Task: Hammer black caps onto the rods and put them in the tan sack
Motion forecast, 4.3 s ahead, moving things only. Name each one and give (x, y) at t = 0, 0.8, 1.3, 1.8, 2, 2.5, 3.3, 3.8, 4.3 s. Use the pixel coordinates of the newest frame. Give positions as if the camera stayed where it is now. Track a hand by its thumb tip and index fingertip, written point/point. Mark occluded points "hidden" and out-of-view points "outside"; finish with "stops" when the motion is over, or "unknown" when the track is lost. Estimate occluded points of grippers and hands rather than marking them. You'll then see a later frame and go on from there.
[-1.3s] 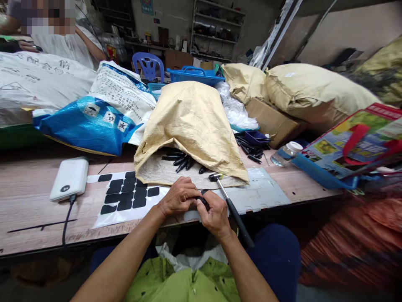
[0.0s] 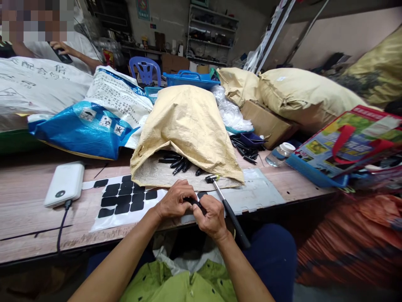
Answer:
small hammer with black grip: (227, 207) (227, 207) (227, 207) (227, 207) (227, 207) (231, 203) (216, 210) (221, 204) (226, 204)
short black rod: (195, 203) (198, 212) hidden hidden hidden hidden hidden hidden hidden
short black rod: (199, 172) (199, 172) (199, 172) (197, 178) (194, 185) (194, 188) (195, 187) (194, 187) (195, 191)
left hand: (189, 203)/(194, 203) (193, 213)/(195, 213) (201, 195)/(200, 188) (196, 181)/(193, 178) (192, 188)/(191, 185) (193, 190)/(192, 186) (193, 191)/(192, 186) (193, 189)/(191, 185) (198, 193)/(195, 187)
right hand: (197, 205)/(199, 211) (198, 215)/(202, 218) (201, 247)/(203, 248) unknown

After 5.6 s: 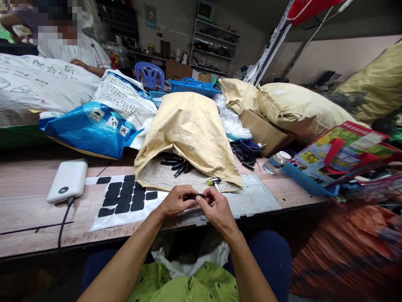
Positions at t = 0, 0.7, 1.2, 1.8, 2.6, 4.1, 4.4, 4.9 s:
small hammer with black grip: (227, 208) (227, 208) (227, 208) (227, 208) (227, 208) (227, 208) (227, 210) (228, 223)
short black rod: (194, 196) (200, 201) (199, 203) (197, 205) (200, 213) hidden hidden hidden
short black rod: hidden (187, 168) (187, 168) (187, 168) (187, 168) (186, 188) (187, 192) (190, 197)
left hand: (199, 201)/(201, 198) (199, 207)/(201, 205) (199, 205)/(201, 204) (201, 207)/(201, 206) (203, 214)/(203, 209) (182, 190)/(190, 188) (187, 195)/(188, 191) (191, 199)/(192, 194)
right hand: (198, 196)/(202, 199) (199, 206)/(204, 213) (197, 207)/(202, 214) (199, 209)/(200, 211) (206, 221)/(207, 224) (216, 241)/(211, 240) (230, 215)/(231, 212) (224, 231)/(227, 217)

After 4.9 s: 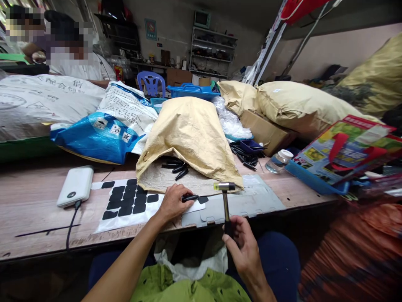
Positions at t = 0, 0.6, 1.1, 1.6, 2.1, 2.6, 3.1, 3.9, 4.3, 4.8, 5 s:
small hammer with black grip: (228, 223) (211, 220) (203, 223) (226, 209) (227, 213) stops
left hand: (192, 200)/(193, 196) (192, 204)/(192, 200) (191, 204)/(192, 189) (192, 200)/(193, 198) (191, 196)/(194, 203) (188, 196)/(187, 208) (191, 195)/(190, 207) (190, 199)/(183, 210) (190, 198)/(185, 210) (192, 200)/(194, 203) (191, 199)/(193, 201)
right hand: (225, 231)/(227, 217) (212, 225)/(207, 205) (206, 226)/(199, 205) (228, 211)/(223, 199) (192, 200)/(195, 199) (188, 199)/(192, 208) (191, 198)/(197, 208) (187, 203)/(193, 212) (187, 201)/(194, 211) (193, 197)/(195, 204) (192, 196)/(195, 205)

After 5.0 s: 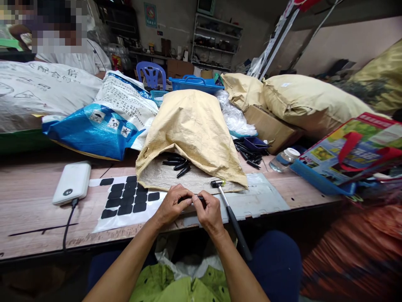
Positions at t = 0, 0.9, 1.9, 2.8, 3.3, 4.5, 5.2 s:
small hammer with black grip: (231, 213) (231, 213) (231, 213) (231, 213) (231, 213) (226, 220) (220, 220)
short black rod: (183, 172) (183, 172) (183, 172) (183, 172) (183, 172) (196, 192) (194, 191)
left hand: (193, 199)/(196, 201) (194, 202)/(196, 201) (194, 203)/(196, 203) (181, 196)/(190, 185) (183, 194)/(190, 185) (196, 194)/(195, 191) (195, 193)/(196, 192)
right hand: (195, 196)/(198, 205) (195, 198)/(197, 206) (194, 198)/(196, 205) (200, 252)/(200, 258) (194, 265)/(190, 264) (227, 224)/(225, 206) (222, 222)/(216, 205)

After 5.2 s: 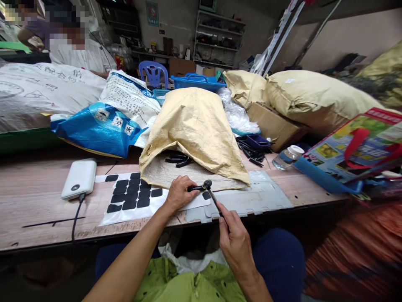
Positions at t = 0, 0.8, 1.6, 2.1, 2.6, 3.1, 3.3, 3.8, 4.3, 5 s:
small hammer with black grip: (222, 216) (221, 211) (234, 199) (236, 201) stops
left hand: (198, 190)/(198, 188) (197, 191)/(196, 188) (198, 191)/(196, 188) (200, 192)/(199, 186) (200, 192)/(200, 189) (198, 195)/(200, 195) (196, 195)/(200, 197) (199, 196)/(200, 194) (196, 194)/(196, 198) (197, 195)/(200, 196)
right hand: (223, 218)/(218, 201) (222, 215)/(216, 198) (237, 202)/(232, 192) (201, 190)/(200, 189) (200, 192)/(200, 194) (199, 189)/(204, 201) (200, 189)/(204, 202) (197, 191)/(202, 203) (196, 189)/(203, 203) (194, 194)/(202, 203)

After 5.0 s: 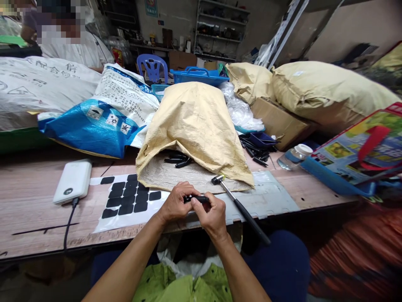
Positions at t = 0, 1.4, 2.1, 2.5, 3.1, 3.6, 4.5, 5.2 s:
left hand: (197, 200)/(201, 200) (201, 200)/(202, 198) (201, 201)/(201, 191) stops
right hand: (194, 199)/(202, 209) (196, 199)/(204, 209) (198, 197)/(203, 203) (197, 196)/(204, 204) (195, 198)/(202, 204) (195, 198)/(201, 203) (194, 195)/(196, 201) (197, 191)/(201, 201)

